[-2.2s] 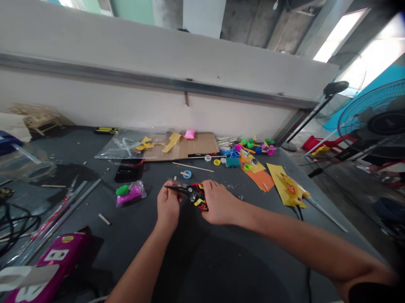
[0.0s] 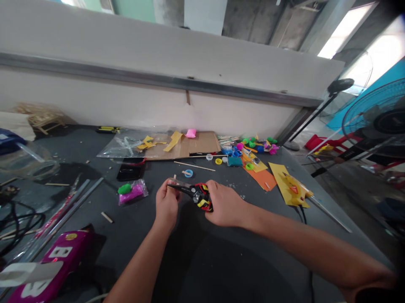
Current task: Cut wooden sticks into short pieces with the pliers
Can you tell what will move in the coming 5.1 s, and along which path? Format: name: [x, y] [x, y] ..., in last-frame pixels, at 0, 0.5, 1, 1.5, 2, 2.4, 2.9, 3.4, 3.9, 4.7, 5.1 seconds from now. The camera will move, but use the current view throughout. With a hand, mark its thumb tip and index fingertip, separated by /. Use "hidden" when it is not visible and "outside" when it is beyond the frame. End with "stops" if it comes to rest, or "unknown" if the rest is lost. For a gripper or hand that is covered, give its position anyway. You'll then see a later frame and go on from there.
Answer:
black pliers with red and yellow handles: [198, 195] [198, 197] [196, 197] [196, 197] [196, 197] [198, 198] [203, 189] [226, 184] [229, 186] stops
short wooden stick: [175, 178] [173, 178] [171, 177] [171, 178] [172, 177] [173, 178] [169, 177] [179, 178] [188, 182] stops
short wooden stick: hidden hidden hidden hidden hidden hidden [174, 183] [185, 182] [192, 184] hidden hidden
left hand: [176, 178]/[177, 189] [174, 179]/[176, 188] [172, 178]/[175, 187] [172, 177]/[173, 188] [173, 177]/[174, 188] [173, 178]/[175, 188] [171, 177]/[175, 186] [183, 180]/[184, 182] [190, 184]/[191, 186] [190, 188]/[193, 180] [188, 187]/[191, 184]
right hand: [209, 210]/[208, 194] [208, 216]/[207, 198] [206, 214]/[206, 197] [205, 215]/[206, 198] [205, 215]/[205, 199] [205, 218]/[205, 202] [209, 208]/[210, 195] [224, 194]/[227, 175] [195, 180]/[196, 180] stops

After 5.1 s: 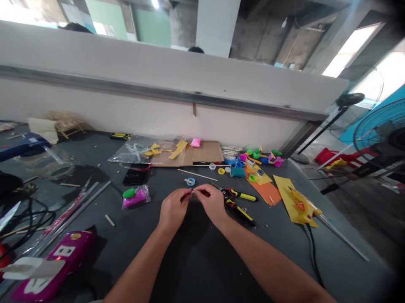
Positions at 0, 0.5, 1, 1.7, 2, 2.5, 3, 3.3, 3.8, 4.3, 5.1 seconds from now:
black pliers with red and yellow handles: [230, 197] [230, 197] [215, 197] [206, 206] stops
short wooden stick: [192, 191] [187, 190] [188, 189] [185, 189] [184, 190] [182, 192] stops
left hand: [190, 195]/[192, 192] [186, 190]/[185, 190] [187, 191]/[186, 188] [185, 192]/[186, 190] [185, 193]/[185, 190] [182, 192]/[183, 191] stops
right hand: [198, 189]/[196, 189] [234, 212]/[233, 190] [223, 213]/[220, 200] [212, 222]/[210, 208] stops

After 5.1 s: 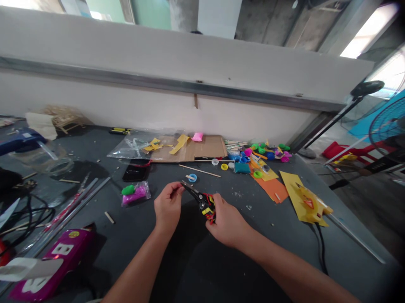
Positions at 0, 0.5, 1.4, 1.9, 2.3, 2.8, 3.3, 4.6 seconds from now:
black pliers with red and yellow handles: [205, 204] [205, 205] [204, 206] [205, 206] [204, 205] [232, 189] [238, 188] [238, 188]
short wooden stick: [181, 187] [179, 188] [180, 189] [180, 190] [181, 189] [178, 183] [195, 192] [208, 199]
left hand: [182, 187]/[182, 185] [179, 188]/[181, 187] [180, 189]/[183, 187] [179, 190]/[183, 188] [180, 189]/[183, 188] [179, 184]/[178, 176] [194, 191]/[192, 190] [206, 199]/[205, 199]
right hand: [212, 220]/[211, 204] [210, 222]/[210, 205] [210, 223]/[209, 206] [209, 224]/[209, 205] [209, 222]/[209, 207] [239, 202]/[240, 190] [218, 200]/[216, 187] [215, 198]/[211, 202]

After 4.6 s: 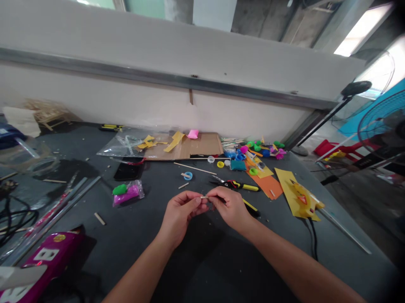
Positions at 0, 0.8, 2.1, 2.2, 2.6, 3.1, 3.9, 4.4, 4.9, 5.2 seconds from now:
black pliers with red and yellow handles: [232, 186] [233, 189] [203, 204] [203, 205] [202, 207] stops
short wooden stick: [204, 198] [183, 187] [176, 189] [175, 189] stops
left hand: [202, 198]/[201, 197] [184, 188]/[184, 187] [177, 188]/[178, 187] [176, 188]/[178, 187] [174, 190]/[177, 191] [175, 190]/[176, 192] [173, 190]/[176, 190] stops
right hand: [211, 196]/[207, 201] [238, 208]/[236, 183] [213, 224]/[209, 207] [212, 224]/[209, 207] [210, 228]/[210, 210] [209, 227]/[209, 211] [208, 227]/[208, 210] stops

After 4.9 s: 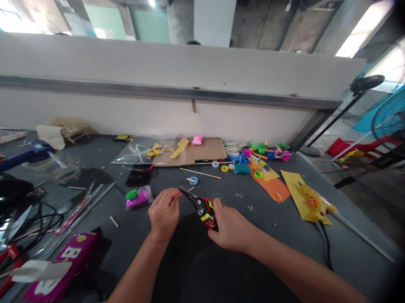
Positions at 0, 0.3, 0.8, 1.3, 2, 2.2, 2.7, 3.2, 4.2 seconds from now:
black pliers with red and yellow handles: [204, 209] [205, 209] [204, 210] [205, 211] [205, 210] [205, 210] [214, 195] [239, 193] [237, 196]
short wooden stick: [179, 194] [179, 193] [180, 193] [181, 193] [179, 194] [179, 194] [182, 188] [175, 189] [172, 183]
short wooden stick: [191, 189] [191, 189] [191, 189] [191, 189] [191, 189] [191, 189] [191, 189] [191, 189] [184, 182]
left hand: [178, 193]/[181, 194] [179, 193]/[182, 192] [179, 192]/[182, 193] [180, 192]/[184, 193] [179, 192]/[182, 193] [179, 193]/[182, 194] [181, 191]/[183, 189] [173, 184]/[172, 182] [169, 184]/[172, 189]
right hand: [212, 230]/[212, 211] [212, 229]/[213, 210] [212, 231]/[212, 213] [212, 233]/[212, 217] [212, 229]/[213, 212] [212, 229]/[213, 211] [222, 213]/[224, 198] [247, 208]/[243, 189] [189, 193]/[187, 191]

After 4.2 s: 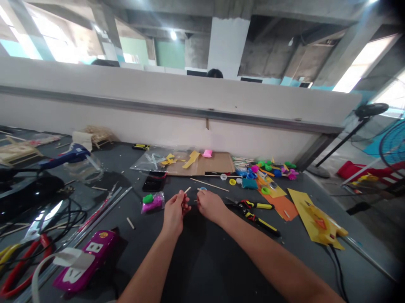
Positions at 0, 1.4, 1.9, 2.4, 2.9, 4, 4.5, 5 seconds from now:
black pliers with red and yellow handles: [244, 207] [244, 207] [244, 207] [244, 207] [244, 207] [251, 210] [233, 220] [234, 221]
short wooden stick: [187, 190] [201, 197] [200, 197] [200, 197] [191, 192] [206, 199] [206, 205] [205, 207]
short wooden stick: [199, 190] [206, 192] [205, 192] [204, 193] [205, 183] [204, 188] stops
left hand: [185, 191]/[187, 196] [203, 200]/[203, 203] [203, 201]/[203, 205] [201, 201]/[201, 197] [192, 195]/[192, 195] [206, 203]/[206, 202] [207, 206]/[210, 207] [206, 206]/[209, 212]
right hand: [201, 203]/[199, 200] [202, 195]/[204, 195] [201, 197]/[205, 196] [202, 195]/[204, 194] [207, 182]/[204, 182] [251, 227]/[246, 213] [239, 244]/[229, 219] [237, 244]/[231, 224]

